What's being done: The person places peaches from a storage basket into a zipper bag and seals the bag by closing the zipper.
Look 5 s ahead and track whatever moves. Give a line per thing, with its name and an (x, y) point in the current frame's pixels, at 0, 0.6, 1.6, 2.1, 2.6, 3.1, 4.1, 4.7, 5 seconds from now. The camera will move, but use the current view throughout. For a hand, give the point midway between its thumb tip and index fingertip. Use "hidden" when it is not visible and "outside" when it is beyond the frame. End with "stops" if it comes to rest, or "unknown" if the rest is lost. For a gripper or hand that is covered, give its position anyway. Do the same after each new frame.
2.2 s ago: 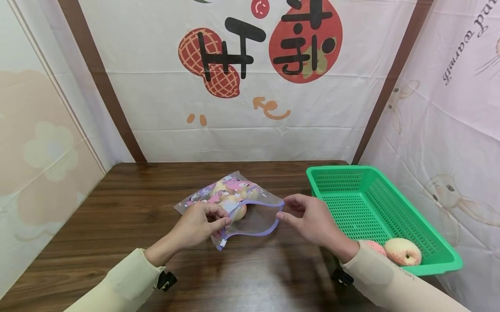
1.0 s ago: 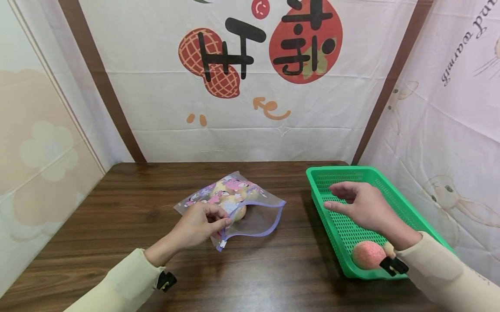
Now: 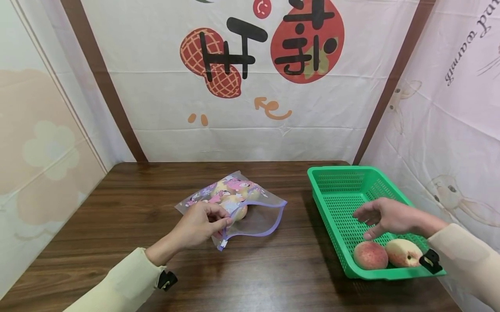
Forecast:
pink peach: (371, 256) (371, 256) (371, 253) (362, 229) (350, 214) (335, 206) (304, 214) (287, 217) (277, 219)
right hand: (349, 228) (357, 244) (361, 249) (353, 226) (343, 210) (332, 203) (298, 211) (281, 213) (271, 216)

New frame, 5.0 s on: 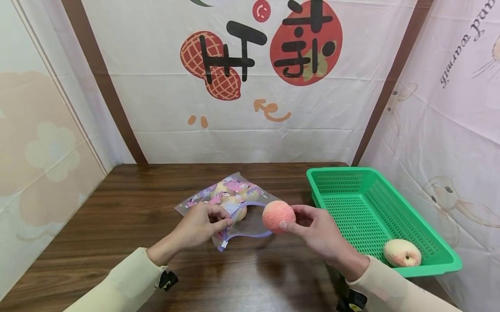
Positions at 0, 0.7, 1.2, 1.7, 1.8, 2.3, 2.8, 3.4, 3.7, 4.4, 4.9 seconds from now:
pink peach: (278, 218) (267, 223) (261, 222) (259, 218) (258, 216) (255, 212) (255, 207) (256, 210) stops
right hand: (272, 216) (260, 222) (254, 220) (251, 215) (251, 215) (247, 213) (247, 209) (249, 214) (251, 218) (258, 222) (269, 218)

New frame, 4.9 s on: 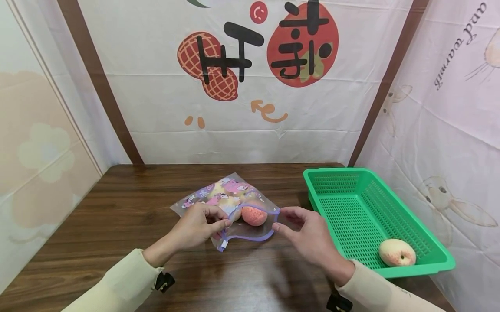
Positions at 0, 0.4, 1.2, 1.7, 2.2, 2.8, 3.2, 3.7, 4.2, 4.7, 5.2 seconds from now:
yellow peach with red blush: (398, 253) (398, 253) (398, 253) (398, 253) (398, 253) (398, 253) (398, 253) (396, 253) (396, 253) (391, 249) (381, 233)
right hand: (266, 219) (282, 213) (321, 202) (347, 205) (364, 219) (375, 235) (382, 242) (384, 248) (383, 250) (378, 243) (369, 225)

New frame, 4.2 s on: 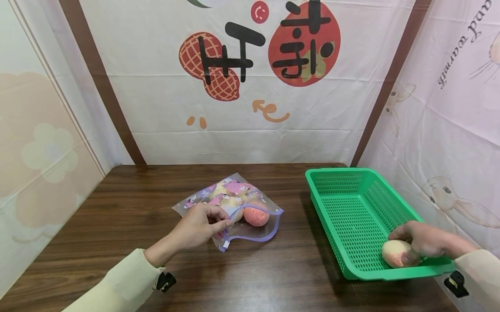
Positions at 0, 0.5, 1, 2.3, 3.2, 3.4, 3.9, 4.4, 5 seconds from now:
yellow peach with red blush: (400, 254) (395, 250) (384, 233) (353, 212) (326, 210) (321, 210) (303, 213) (287, 218) (270, 229)
right hand: (386, 251) (381, 244) (372, 226) (344, 207) (317, 204) (311, 205) (294, 208) (277, 214) (261, 223)

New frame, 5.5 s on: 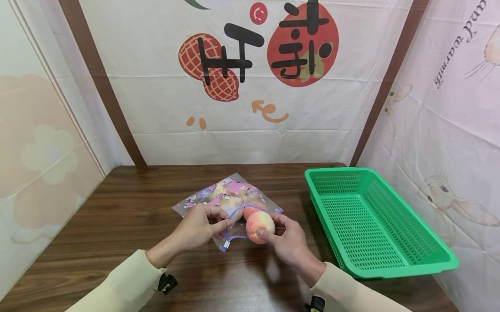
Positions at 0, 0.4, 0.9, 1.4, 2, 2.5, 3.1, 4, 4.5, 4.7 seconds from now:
yellow peach with red blush: (260, 227) (254, 225) (246, 223) (241, 221) (239, 217) (238, 217) (238, 222) stops
right hand: (251, 224) (247, 222) (239, 220) (233, 216) (229, 215) (229, 214) (249, 217) (271, 208) stops

